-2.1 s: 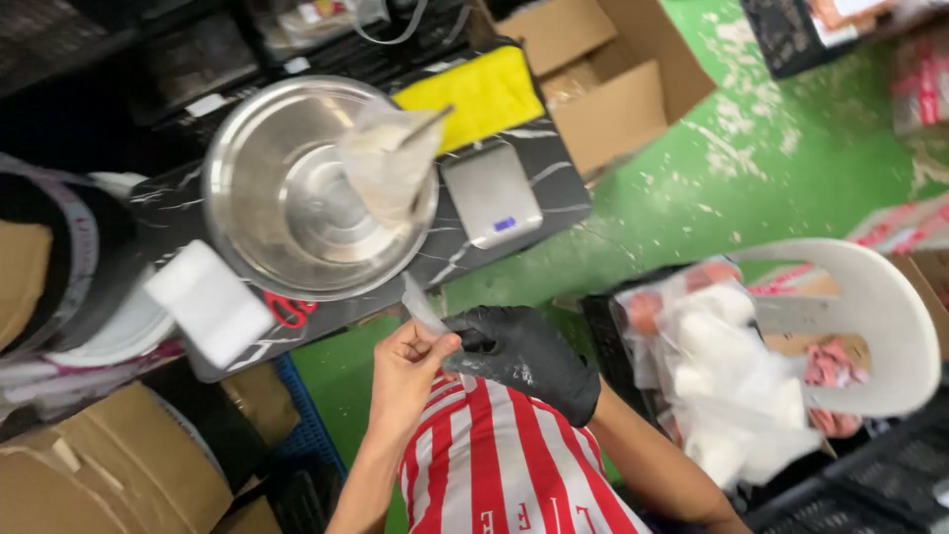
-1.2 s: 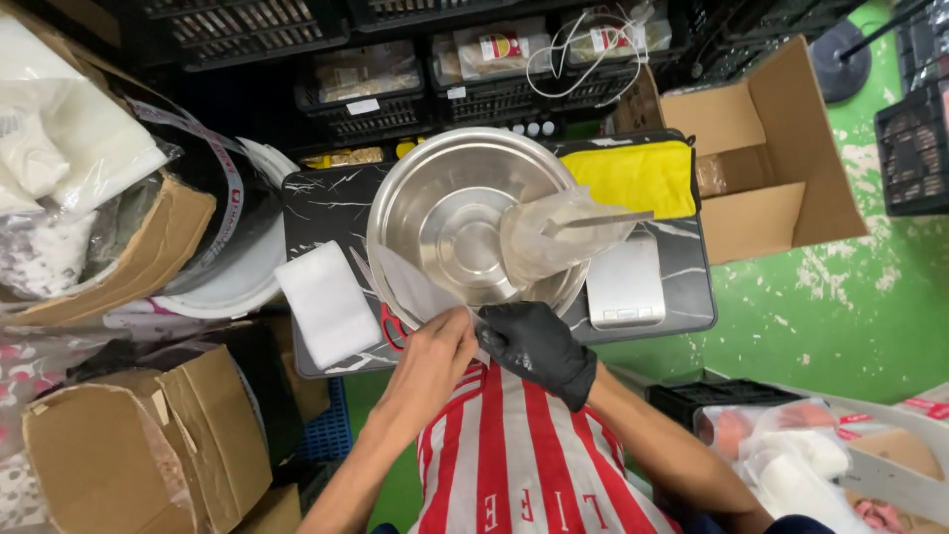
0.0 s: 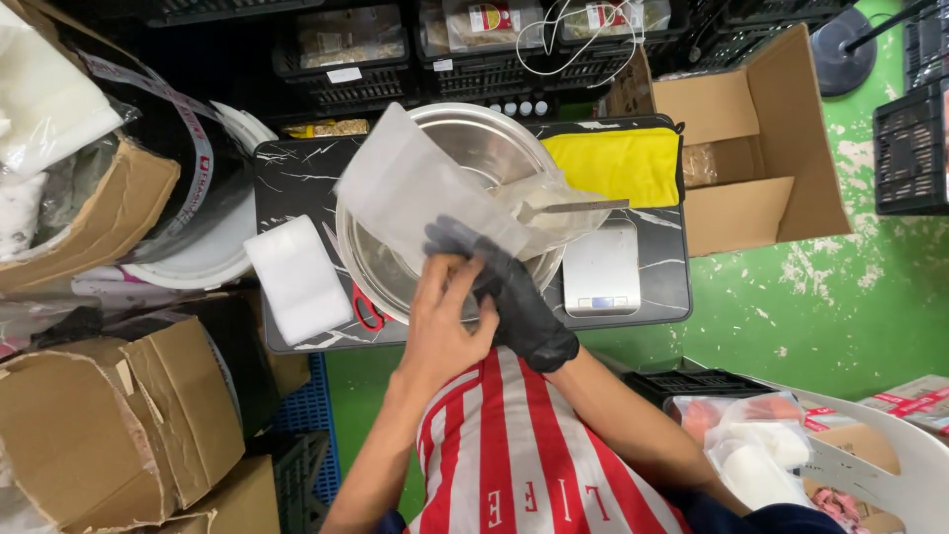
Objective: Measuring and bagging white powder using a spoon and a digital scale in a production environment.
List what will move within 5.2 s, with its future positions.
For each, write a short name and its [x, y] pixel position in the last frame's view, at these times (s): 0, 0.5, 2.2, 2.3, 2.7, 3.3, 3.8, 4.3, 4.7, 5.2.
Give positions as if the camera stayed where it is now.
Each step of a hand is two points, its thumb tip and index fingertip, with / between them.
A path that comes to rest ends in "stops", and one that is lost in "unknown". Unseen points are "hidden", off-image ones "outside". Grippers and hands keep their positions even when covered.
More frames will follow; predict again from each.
small translucent plastic bag: [423, 196] [428, 237] [453, 381] [426, 423] [385, 367] [479, 290] [498, 287] [492, 282] [449, 262] [434, 237]
metal spoon: [569, 208] [569, 208] [569, 208] [569, 208] [569, 208] [549, 232] [560, 224] [568, 242] [586, 242] [601, 238]
left hand: [486, 296]/[488, 260] [362, 232]/[345, 227] [418, 352]/[465, 261] [428, 430]/[481, 329] [392, 373]/[411, 294] [444, 244]/[453, 245] [467, 243]/[475, 238] [457, 244]/[470, 237] [438, 238]/[421, 221] [464, 257]/[405, 198]
right hand: [459, 222]/[435, 220] [493, 229]/[484, 237] [511, 329]/[520, 302] [453, 397]/[478, 381] [531, 345]/[519, 268] [531, 232]/[528, 221] [558, 231]/[558, 221] [584, 233]/[571, 243] [642, 225]/[613, 245] [672, 231]/[640, 231]

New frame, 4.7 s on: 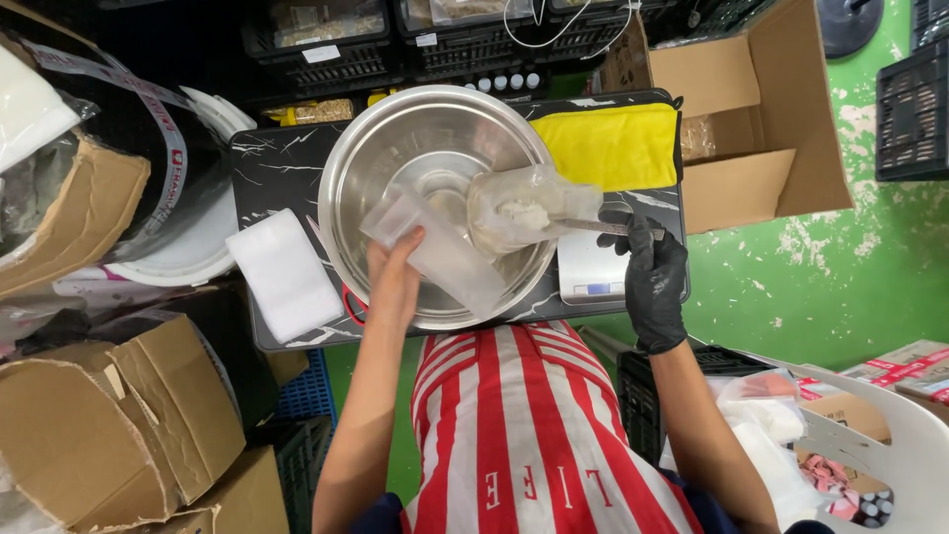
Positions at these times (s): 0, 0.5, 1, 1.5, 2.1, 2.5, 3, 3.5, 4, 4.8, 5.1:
small translucent plastic bag: [437, 249] [419, 226] [438, 233] [437, 236] [444, 237] [450, 235] [460, 227] [460, 226] [473, 245] [448, 234] [446, 237]
metal spoon: [578, 224] [594, 219] [598, 210] [597, 224] [599, 208] [598, 209] [627, 206] [640, 217] [544, 228] [667, 190] [627, 220]
left hand: [425, 225]/[407, 207] [452, 245]/[386, 186] [469, 260]/[421, 189] [468, 264]/[420, 192] [474, 268]/[426, 193] [477, 266]/[433, 191] [487, 267]/[442, 180] [488, 273]/[446, 180] [501, 303]/[478, 191] [475, 260]/[437, 202] [473, 263]/[436, 205]
right hand: [636, 206]/[607, 227] [668, 211]/[635, 211] [669, 199]/[638, 204] [663, 210]/[629, 217] [662, 200]/[633, 204] [663, 195]/[634, 203] [694, 197]/[669, 205] [726, 201]/[696, 217] [590, 195]/[551, 211] [730, 206]/[700, 193] [663, 232]/[649, 228]

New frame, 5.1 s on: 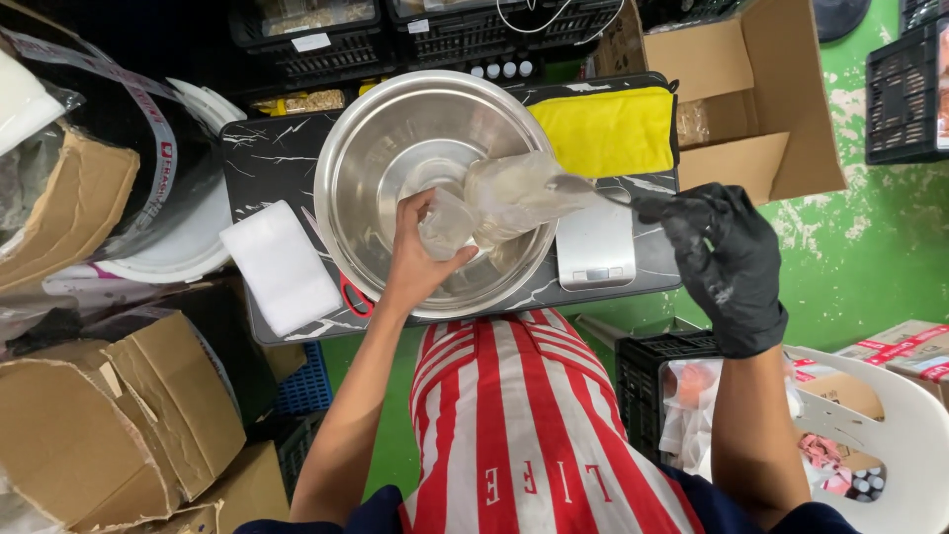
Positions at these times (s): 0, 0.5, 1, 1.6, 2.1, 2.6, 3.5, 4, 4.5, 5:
small translucent plastic bag: [446, 224] [447, 223] [472, 245] [458, 232] [456, 232] [458, 232] [463, 222] [449, 224] [447, 230] [448, 234]
metal spoon: [630, 200] [573, 191] [570, 211] [590, 206] [597, 202] [630, 203] [493, 239] [583, 201] [541, 192] [577, 214]
left hand: [474, 249]/[435, 191] [479, 251]/[433, 187] [495, 266]/[458, 202] [485, 255]/[444, 188] [485, 258]/[440, 189] [488, 259]/[441, 185] [484, 251]/[448, 173] [478, 268]/[427, 182] [461, 283]/[433, 186] [467, 273]/[432, 191]
right hand: [668, 210]/[653, 207] [598, 220]/[590, 207] [607, 192]/[582, 205] [659, 195]/[625, 197] [663, 195]/[631, 196] [704, 195]/[672, 205] [536, 270]/[508, 248] [618, 207]/[605, 201] [550, 205]/[547, 193] [619, 190]/[589, 206]

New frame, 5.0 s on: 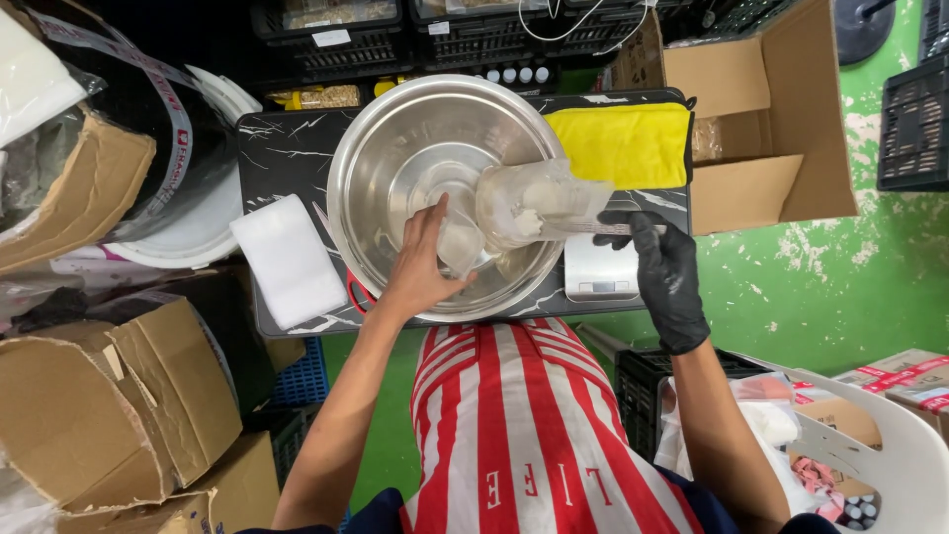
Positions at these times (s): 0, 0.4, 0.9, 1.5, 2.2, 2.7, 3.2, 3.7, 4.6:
small translucent plastic bag: [458, 237] [459, 239] [460, 237] [465, 236] [478, 235] [494, 236] [452, 211] [446, 205] [446, 205]
metal spoon: [590, 227] [586, 244] [589, 245] [621, 227] [651, 230] [547, 254] [631, 232] [566, 207] [595, 221]
left hand: [475, 278]/[446, 194] [476, 279]/[446, 195] [476, 278]/[446, 194] [477, 271]/[452, 193] [490, 276]/[467, 185] [505, 284]/[491, 182] [489, 255]/[422, 176] [488, 257]/[491, 259] [496, 233]/[496, 244]
right hand: [634, 207]/[603, 219] [631, 230]/[602, 234] [622, 229]/[592, 236] [676, 217]/[638, 216] [715, 218]/[688, 223] [579, 263]/[557, 262] [678, 239]/[640, 243] [576, 228]/[569, 216] [636, 201]/[603, 207]

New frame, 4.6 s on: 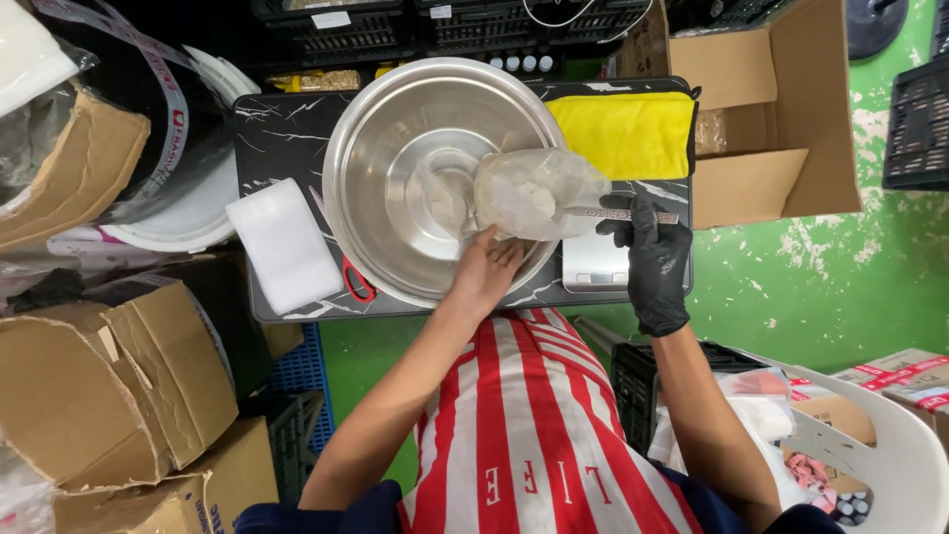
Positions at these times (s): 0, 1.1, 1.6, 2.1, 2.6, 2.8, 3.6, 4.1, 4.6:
small translucent plastic bag: [445, 193] [455, 198] [481, 222] [471, 209] [442, 202] [442, 202] [442, 202] [442, 202] [450, 206]
metal spoon: [598, 212] [659, 216] [590, 216] [510, 232] [639, 226] [574, 196] [617, 210] [609, 209] [622, 209]
left hand: [496, 223]/[497, 235] [480, 228]/[431, 156] [485, 268]/[466, 169] [491, 246]/[454, 162] [496, 258]/[428, 236] [491, 248]/[471, 236] [499, 275]/[465, 251] [488, 271]/[395, 191] [485, 244]/[411, 169]
right hand: [640, 193]/[606, 198] [724, 204]/[701, 221] [651, 183]/[611, 201] [521, 260]/[521, 251] [681, 217]/[648, 217] [587, 204]/[577, 192] [668, 193]/[640, 204] [658, 188]/[632, 201] [672, 195]/[646, 204]

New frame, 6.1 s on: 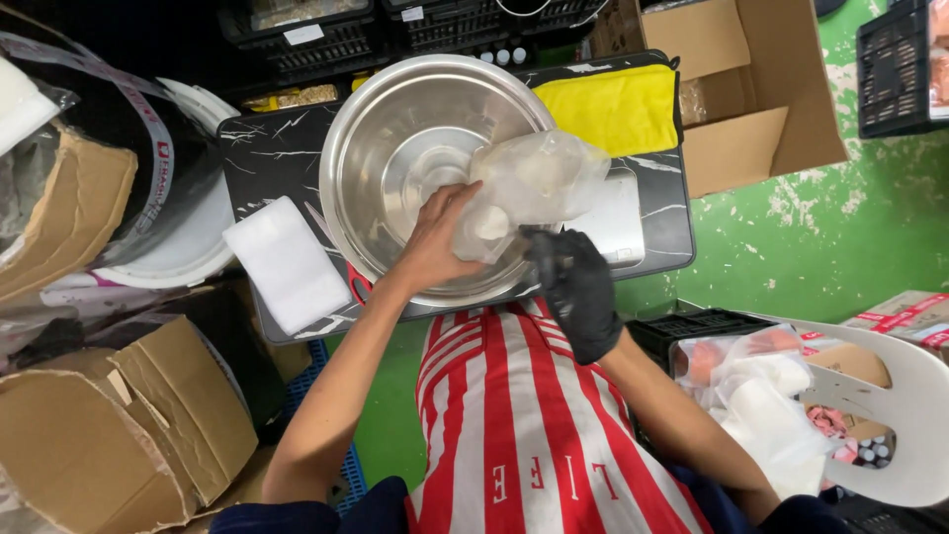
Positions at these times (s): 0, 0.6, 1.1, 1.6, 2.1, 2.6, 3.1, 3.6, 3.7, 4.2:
small translucent plastic bag: [483, 227] [442, 194] [442, 187] [442, 187] [442, 187] [449, 191] [467, 215] [461, 206] [454, 200] [441, 191]
metal spoon: [531, 234] [643, 207] [553, 175] [587, 189] [618, 182] [650, 184] [584, 214] [494, 226] [530, 203] [650, 181]
left hand: [483, 268]/[480, 184] [468, 230]/[413, 164] [492, 236]/[479, 227] [484, 205]/[487, 203] [486, 260]/[405, 224] [482, 224]/[415, 145] [476, 260]/[448, 169] [473, 251]/[438, 162] [468, 243]/[434, 161] [486, 245]/[428, 223]
right hand: [540, 243]/[533, 242] [689, 218]/[649, 217] [575, 189]/[557, 176] [604, 168]/[588, 190] [668, 162]/[640, 172] [714, 175]/[691, 183] [644, 197]/[615, 209] [507, 256]/[510, 239] [550, 233]/[553, 223] [682, 164]/[656, 173]

